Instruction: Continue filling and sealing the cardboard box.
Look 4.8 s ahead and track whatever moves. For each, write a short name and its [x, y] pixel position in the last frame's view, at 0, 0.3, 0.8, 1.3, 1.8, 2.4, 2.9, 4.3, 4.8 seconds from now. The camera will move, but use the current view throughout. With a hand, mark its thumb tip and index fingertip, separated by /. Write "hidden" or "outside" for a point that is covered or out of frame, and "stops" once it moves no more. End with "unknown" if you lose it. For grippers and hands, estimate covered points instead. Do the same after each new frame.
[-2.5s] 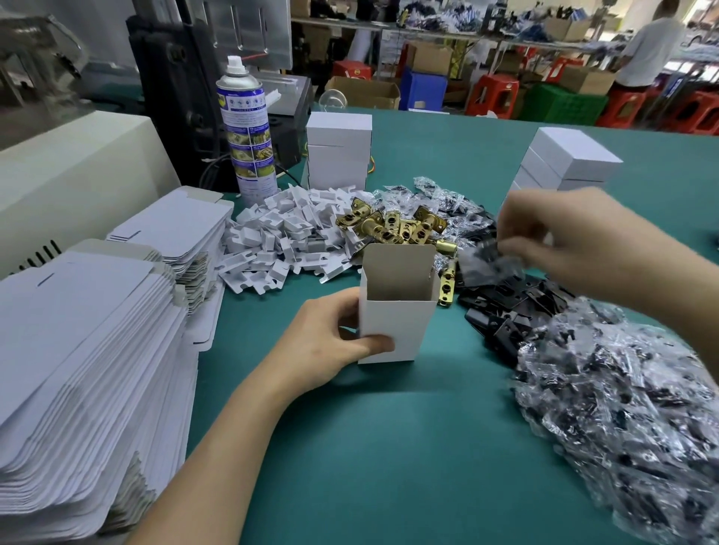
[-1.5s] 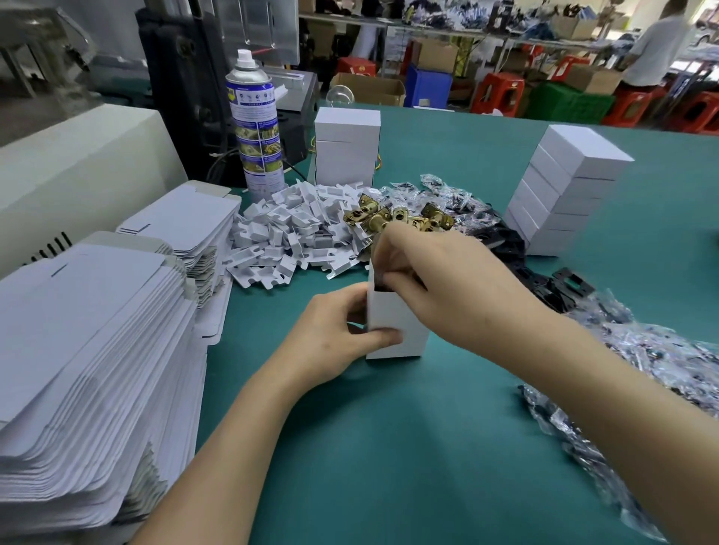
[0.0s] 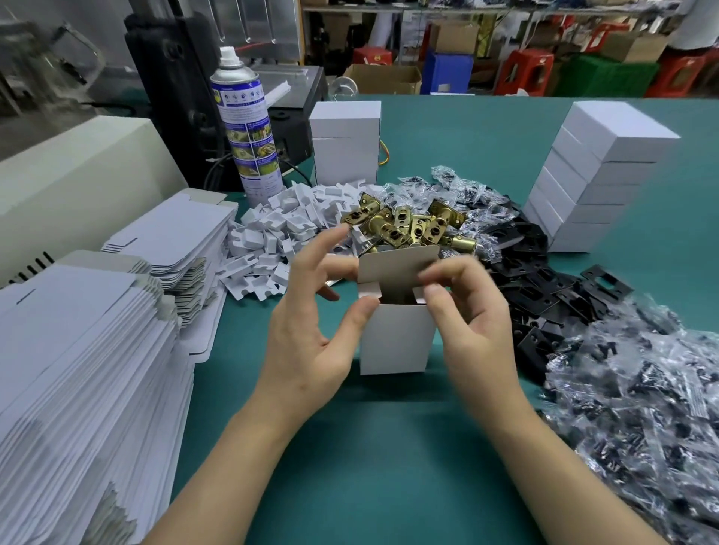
white cardboard box: [397, 331] [398, 332] [396, 332] [396, 332] [396, 330] [363, 266] [359, 83] [343, 96] [343, 96]
left hand: [370, 295]/[348, 239] [363, 305]/[380, 296] [373, 291]/[385, 277] [371, 298]/[385, 282] [384, 312]/[397, 284] [287, 253]/[317, 248] [343, 285]/[362, 287] [360, 300]/[373, 306] unknown
right hand: [424, 287]/[422, 279] [453, 290]/[424, 294] [419, 286]/[404, 275] [423, 295]/[405, 281] [420, 296]/[405, 283] [356, 308]/[396, 239] [363, 109]/[395, 66] [234, 195]/[227, 168] [209, 235]/[180, 236]

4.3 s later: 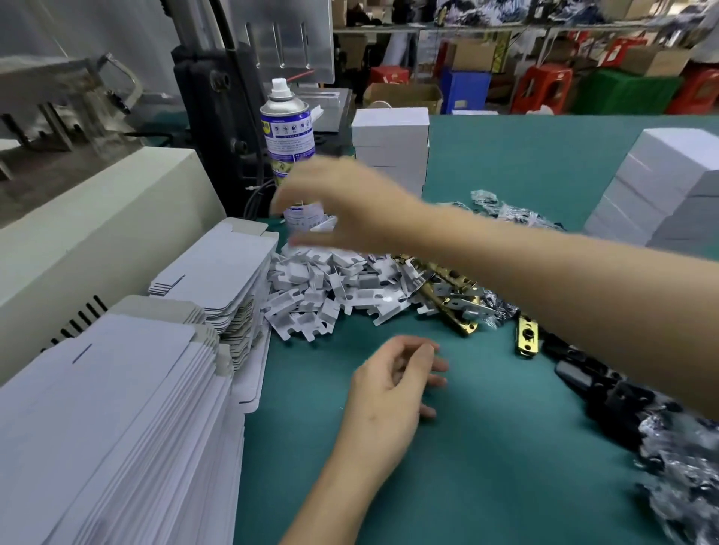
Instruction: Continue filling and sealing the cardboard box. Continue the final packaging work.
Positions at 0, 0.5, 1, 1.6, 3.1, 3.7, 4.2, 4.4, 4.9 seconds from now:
white cardboard box: [216, 263] [208, 267] [257, 186] [458, 409] [463, 383] [465, 379] [459, 426] [455, 434] [430, 431]
right hand: [290, 234]/[282, 205] [259, 273]/[228, 274] [295, 178]/[303, 161] [491, 335]/[505, 307] [488, 351]/[485, 337] [490, 349]/[512, 282] [498, 340]/[502, 367] [507, 330]/[497, 367] [478, 378]/[462, 335]

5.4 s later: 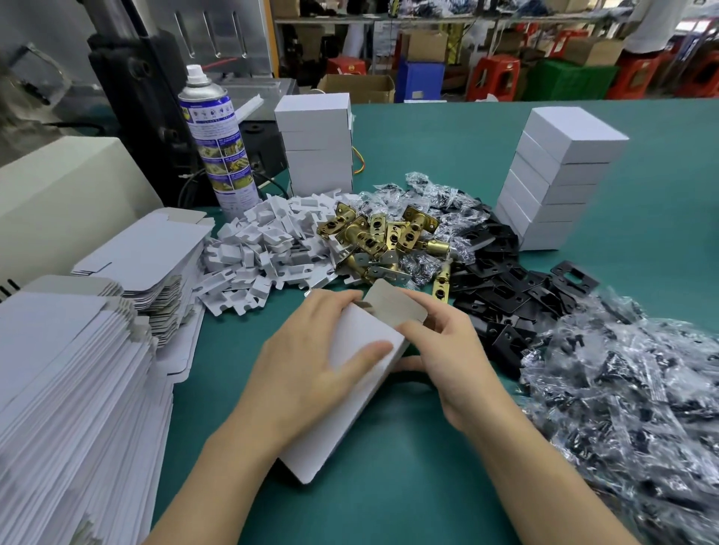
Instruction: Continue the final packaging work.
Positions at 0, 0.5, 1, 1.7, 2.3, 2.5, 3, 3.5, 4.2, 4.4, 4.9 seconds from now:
white cardboard box: [352, 365] [357, 360] [359, 345] [357, 341] [358, 348] [359, 351] [355, 348] [362, 345] [389, 344] stops
left hand: [386, 344]/[366, 296] [395, 378]/[373, 301] [379, 385]/[369, 282] [372, 375]/[365, 283] [382, 375]/[378, 308] [387, 379]/[382, 308] [384, 368]/[377, 304] [321, 291]/[352, 285] [373, 375]/[374, 338] [373, 377]/[376, 337] [376, 379]/[380, 342]
right hand: [398, 332]/[380, 293] [390, 305]/[370, 303] [391, 324]/[375, 290] [389, 329]/[361, 287] [385, 330]/[366, 309] [388, 335]/[368, 314] [389, 329]/[369, 289] [404, 310]/[405, 284] [418, 298]/[413, 300] [419, 294]/[412, 298] [417, 246]/[413, 226]

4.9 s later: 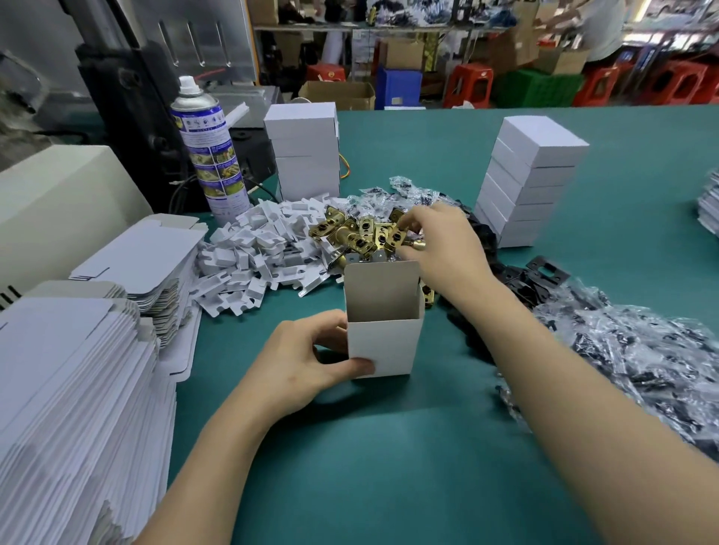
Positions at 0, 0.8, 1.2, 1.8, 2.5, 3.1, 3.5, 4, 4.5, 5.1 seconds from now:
white cardboard box: [383, 336] [376, 316] [377, 318] [383, 326] [383, 324] [384, 325] [385, 326] [395, 339] [398, 338] [392, 327]
brass door latch: [412, 239] [427, 156] [388, 275] hidden hidden hidden hidden [392, 337] [395, 338] hidden
left hand: [371, 367]/[373, 334] [373, 354]/[363, 321] [377, 356]/[365, 324] [369, 360]/[366, 330] [368, 357]/[367, 326] [367, 357]/[367, 326] [368, 360]/[366, 327] [371, 369]/[369, 333] [370, 367]/[358, 346] [367, 356]/[360, 330]
right hand: [405, 245]/[400, 226] [432, 105]/[458, 128] [389, 242]/[417, 256] [449, 222]/[455, 242] [434, 274]/[439, 270] [445, 229]/[437, 205] [436, 238]/[422, 213] [387, 202]/[411, 228] [294, 275]/[298, 258] [311, 191]/[313, 198]

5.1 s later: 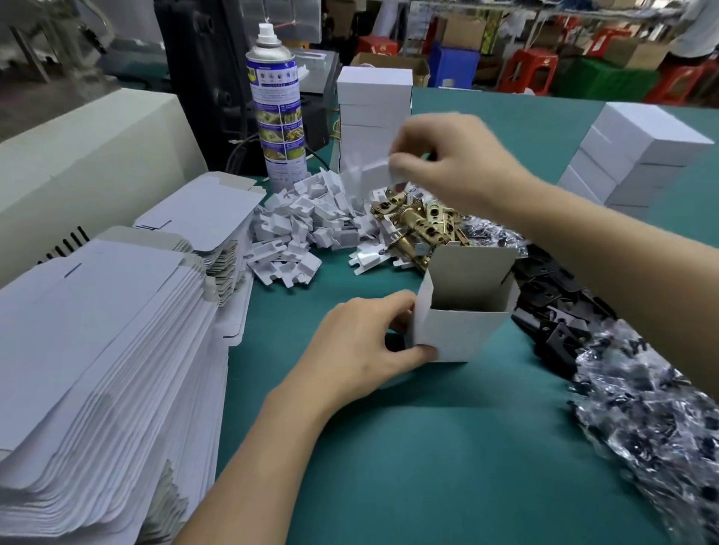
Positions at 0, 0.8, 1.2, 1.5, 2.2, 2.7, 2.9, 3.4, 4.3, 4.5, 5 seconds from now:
black strike plate: hidden [580, 220] [495, 222] [494, 215] [637, 248] [601, 220] [588, 221] hidden hidden hidden hidden
white plastic insert: [380, 175] [489, 184] [413, 216] [414, 206] [509, 219] [514, 256] [507, 258] [496, 256] [457, 285] [451, 290] [453, 296]
white plastic insert: [356, 187] [454, 200] [424, 232] [405, 252] hidden hidden hidden hidden hidden hidden hidden
left hand: [430, 349]/[424, 319] [446, 344]/[436, 276] [448, 336]/[392, 206] [446, 331]/[390, 227] [440, 338]/[436, 290] [447, 341]/[440, 284] [445, 340]/[439, 286] [438, 339]/[437, 290] [441, 342]/[442, 300] stops
right hand: [394, 161]/[394, 170] [514, 174]/[498, 174] [424, 204]/[409, 207] [432, 196]/[417, 196] [541, 211]/[508, 209] [538, 236]/[525, 241] [532, 235]/[525, 234] [507, 249]/[481, 230] [496, 264]/[484, 295] [473, 273]/[470, 301] [458, 284]/[452, 287]

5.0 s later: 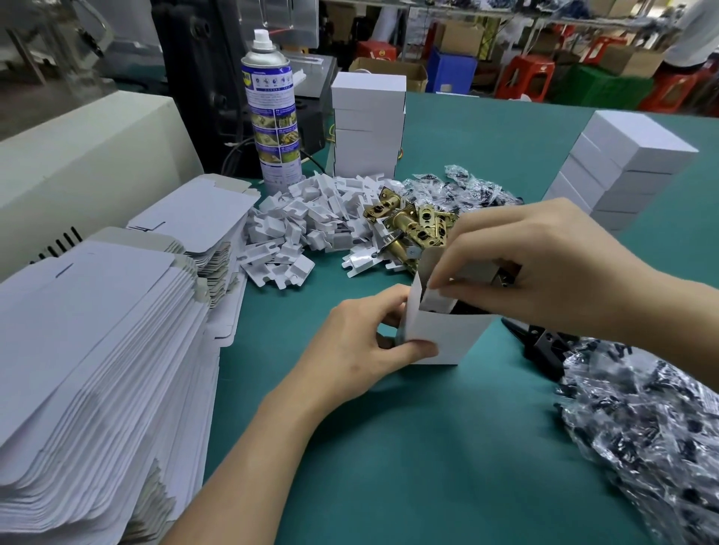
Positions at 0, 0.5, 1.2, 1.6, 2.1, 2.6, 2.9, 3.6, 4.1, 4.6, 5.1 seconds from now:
black strike plate: hidden hidden hidden [549, 245] [482, 411] [476, 410] [482, 406] [517, 263] [431, 291] hidden hidden
white plastic insert: [439, 299] [456, 290] hidden hidden hidden hidden hidden hidden hidden hidden hidden
right hand: [444, 287]/[438, 290] [464, 300]/[448, 290] [464, 188]/[442, 198] [548, 224]/[496, 172] [465, 382]/[458, 366] [442, 411]/[458, 397] [441, 425]/[459, 407] [508, 274]/[515, 269] [434, 284]/[424, 298] [534, 216]/[534, 223] [565, 391]/[572, 385]

